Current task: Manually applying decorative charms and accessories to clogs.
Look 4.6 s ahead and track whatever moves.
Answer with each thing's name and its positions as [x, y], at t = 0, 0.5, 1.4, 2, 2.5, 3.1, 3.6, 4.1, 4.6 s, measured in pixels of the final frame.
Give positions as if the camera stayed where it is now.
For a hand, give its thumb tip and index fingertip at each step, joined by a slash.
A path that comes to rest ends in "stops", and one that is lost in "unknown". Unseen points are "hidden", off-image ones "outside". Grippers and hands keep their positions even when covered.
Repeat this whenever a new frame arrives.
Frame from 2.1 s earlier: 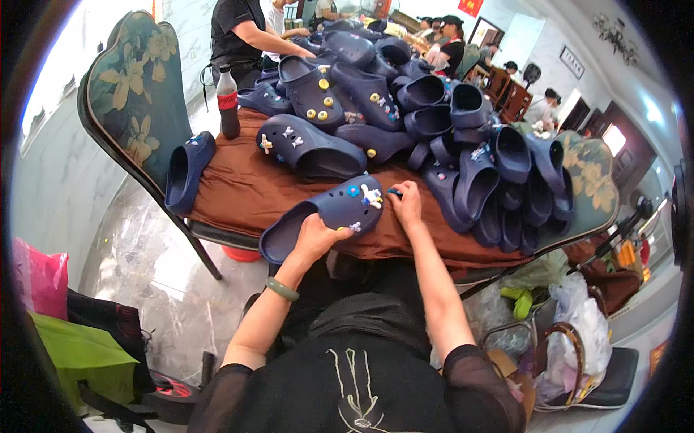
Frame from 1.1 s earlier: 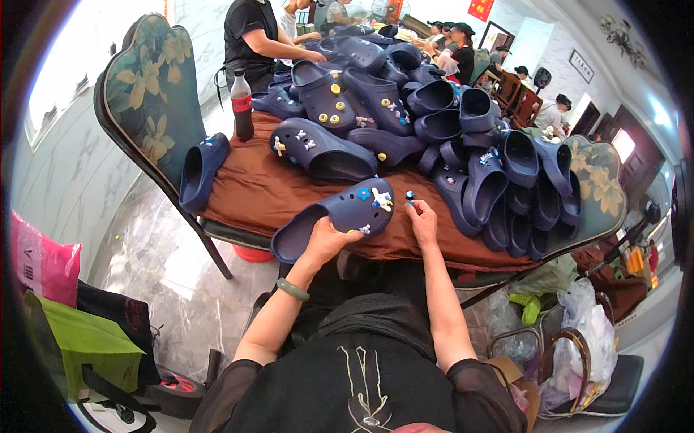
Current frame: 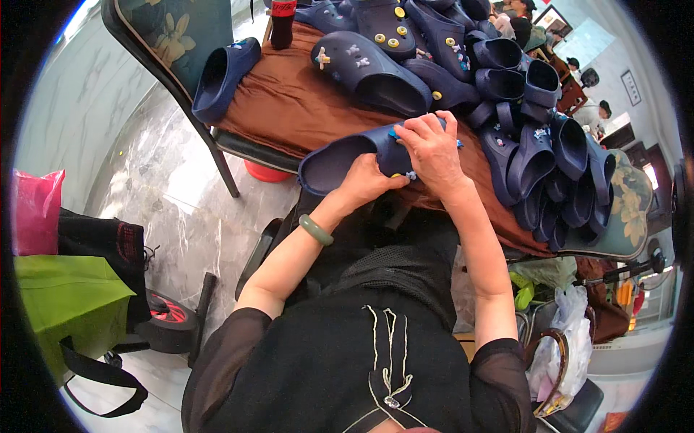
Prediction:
navy clog with flower and smiley charms: [369, 155] [369, 158] [375, 169] [366, 179] [373, 181] [379, 172] [370, 168] [377, 173] [382, 168]
blue flower charm: hidden hidden [405, 164] [397, 179] [399, 169] [407, 156] [407, 158] [408, 159] [400, 151]
left hand: [404, 179]/[398, 161] [402, 178]/[396, 159] [398, 196]/[406, 174] [402, 192]/[400, 178] [403, 188]/[402, 183] [402, 155]/[409, 158] [410, 147]/[410, 159] [406, 155]/[404, 162] [402, 155]/[397, 160]
right hand: [405, 141]/[399, 131] [401, 150]/[393, 138] [408, 174]/[408, 147] [398, 183]/[401, 155] [402, 183]/[401, 173] [415, 164]/[415, 152] [416, 166]/[412, 151] [435, 160]/[434, 150] [461, 158]/[446, 151]

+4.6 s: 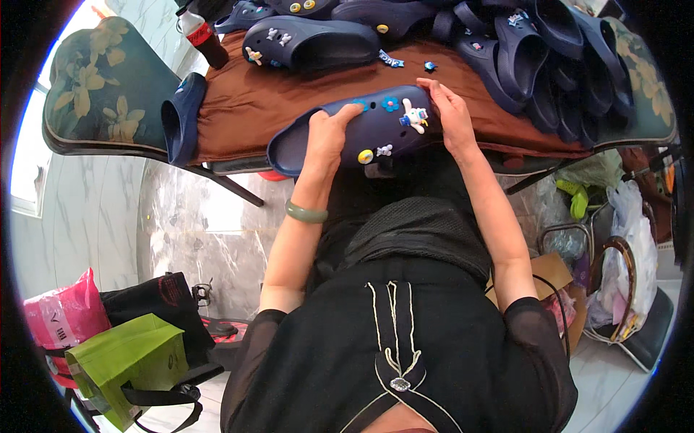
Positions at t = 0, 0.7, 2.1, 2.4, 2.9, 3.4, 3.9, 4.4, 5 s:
navy clog with flower and smiley charms: [352, 130] [316, 115] [311, 118] [313, 118] [311, 119] [309, 118] [230, 125] [228, 107] [220, 115]
blue flower charm: [360, 105] [303, 88] [298, 94] [301, 96] [298, 97] [298, 93] [207, 92] [213, 78] [206, 83]
round blue and white charm: [429, 66] [429, 66] [360, 87] [359, 87] [356, 88] [347, 88] [226, 76] [237, 66] [224, 71]
blue ALICE lettering charm: [390, 60] [390, 60] [390, 60] [390, 60] [390, 60] [390, 60] [390, 60] [390, 60] [409, 70]
left hand: [362, 109]/[363, 115] [292, 84]/[310, 80] [303, 91]/[325, 84] [312, 99]/[328, 89] [314, 99]/[328, 89] [330, 119]/[336, 114] [229, 103]/[232, 109] [237, 94]/[219, 88] [291, 59]/[263, 50]
right hand: [434, 82]/[417, 81] [377, 105]/[380, 103] [365, 86]/[365, 85] [361, 82]/[375, 66] [356, 82]/[371, 64] [369, 82]/[379, 69] [396, 94]/[398, 87] [392, 89]/[395, 81] [414, 75]/[416, 71]

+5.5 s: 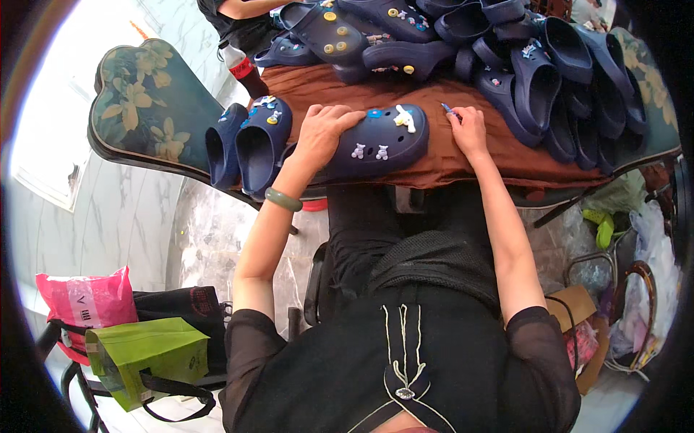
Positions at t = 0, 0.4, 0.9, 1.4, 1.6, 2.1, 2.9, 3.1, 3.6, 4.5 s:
navy clog with bear charms: [358, 143] [359, 146] [361, 162] [355, 170] [359, 172] [359, 162] [357, 167] [354, 169] [354, 169] [353, 157]
blue ALICE lettering charm: [447, 109] [440, 112] [422, 119] [422, 119] [422, 119] [422, 119] [375, 122] [367, 129] [365, 129] [375, 120]
white long-eared character charm: [404, 118] [405, 116] [417, 103] hidden hidden hidden hidden hidden hidden hidden
blue flower charm: [374, 113] [376, 113] [379, 134] [374, 139] [374, 141] [464, 97] [475, 110] stops
left hand: [344, 123]/[361, 110] [338, 109]/[344, 118] [371, 150]/[379, 149] [374, 166]/[377, 146] [375, 170]/[378, 149] [368, 145]/[382, 139] [353, 135]/[375, 130] [355, 138]/[374, 132] [364, 144]/[375, 138] [360, 142]/[372, 137]
right hand: [451, 113]/[454, 110] [417, 122]/[417, 97] [402, 103]/[405, 105] [387, 148]/[373, 124] [378, 141]/[377, 133] [451, 94]/[456, 87] [405, 122]/[406, 110] [408, 134]/[401, 121] [408, 127]/[399, 117] [408, 116]/[406, 105]

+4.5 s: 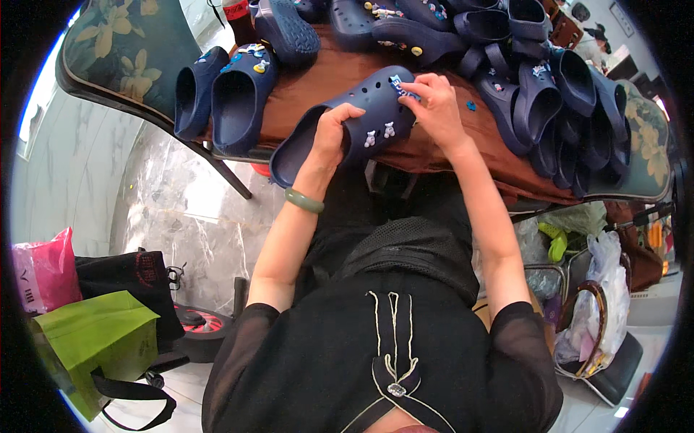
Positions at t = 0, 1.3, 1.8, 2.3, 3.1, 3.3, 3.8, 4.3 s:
navy clog with bear charms: [345, 123] [346, 124] [339, 127] [337, 133] stops
blue ALICE lettering charm: [401, 88] [406, 95] hidden hidden [390, 108] [392, 108] hidden hidden
white long-eared character charm: hidden [439, 86] [372, 96] [367, 88] [371, 85] [372, 88] [365, 90] [363, 89]
left hand: [356, 109]/[368, 106] [363, 123]/[374, 101] [366, 121]/[378, 104] [366, 116]/[378, 99] stops
right hand: [410, 95]/[411, 84] [442, 97]/[443, 86] [391, 104]/[386, 95] [382, 94]/[376, 81] [394, 85]/[375, 76] [401, 88]/[380, 78] [388, 105]/[376, 90] [388, 102]/[377, 92]

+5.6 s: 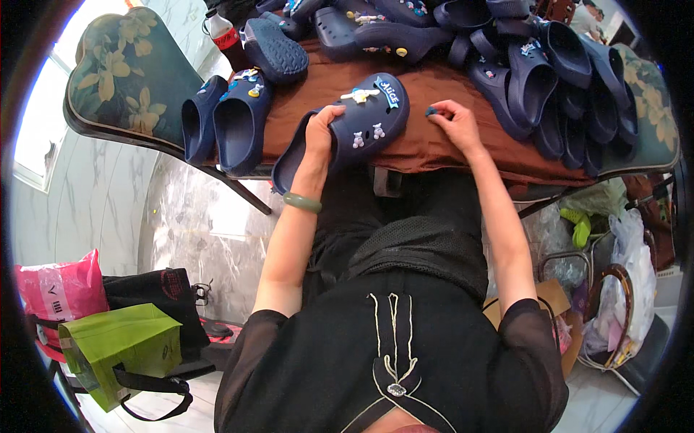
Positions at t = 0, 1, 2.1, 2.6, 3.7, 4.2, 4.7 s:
navy clog with bear charms: [343, 130] [312, 108] [190, 113] [194, 108] stops
navy clog with purple charm: [510, 6] [510, 6] [510, 6] [510, 6] [510, 6] outside [392, 96]
blue ALICE lettering charm: [387, 92] [346, 49] [205, 68] [213, 59] stops
white long-eared character charm: [359, 95] [308, 63] [193, 78] [199, 68] stops
blue flower charm: [432, 110] [440, 100] [425, 98] [435, 97] stops
left hand: [338, 107]/[350, 110] [279, 92]/[294, 80] [212, 106]/[199, 99] [349, 118]/[337, 94] [361, 122]/[346, 100] [364, 121]/[349, 99] [391, 113]/[359, 79]
right hand: [432, 114]/[435, 107] [437, 101]/[440, 93] [424, 102]/[428, 96] [498, 72]/[509, 66] [512, 31]/[516, 5] [517, 24]/[530, 12] [415, 166]/[419, 143]

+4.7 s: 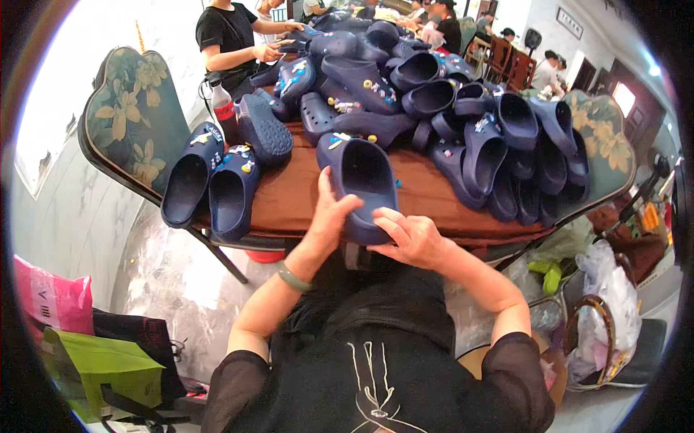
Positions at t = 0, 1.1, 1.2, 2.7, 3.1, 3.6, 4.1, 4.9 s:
navy clog with purple charm: [360, 184] [330, 210] [328, 208] [322, 211] [324, 207] [328, 209] [325, 211] [338, 234]
white long-eared character charm: hidden [373, 177] [372, 175] [387, 162] stops
white long-eared character charm: hidden [362, 209] [361, 207] [365, 180] [408, 164] [407, 174] [405, 185] [405, 185]
blue flower charm: hidden [357, 176] [357, 175] [351, 172] [352, 169] [350, 170] [350, 163] hidden
left hand: [359, 198]/[334, 167] [338, 192]/[344, 194] [338, 191]/[344, 194] [340, 189]/[347, 194] [350, 215]/[349, 202] [347, 209]/[347, 198] [348, 209]/[347, 200] [360, 250]/[354, 243]
right hand: [379, 242]/[382, 223] [367, 187]/[365, 168] [366, 186]/[366, 168] [359, 187]/[359, 175] [401, 160]/[407, 153] [347, 172]/[346, 170] [351, 156]/[352, 159] [340, 213]/[335, 206]

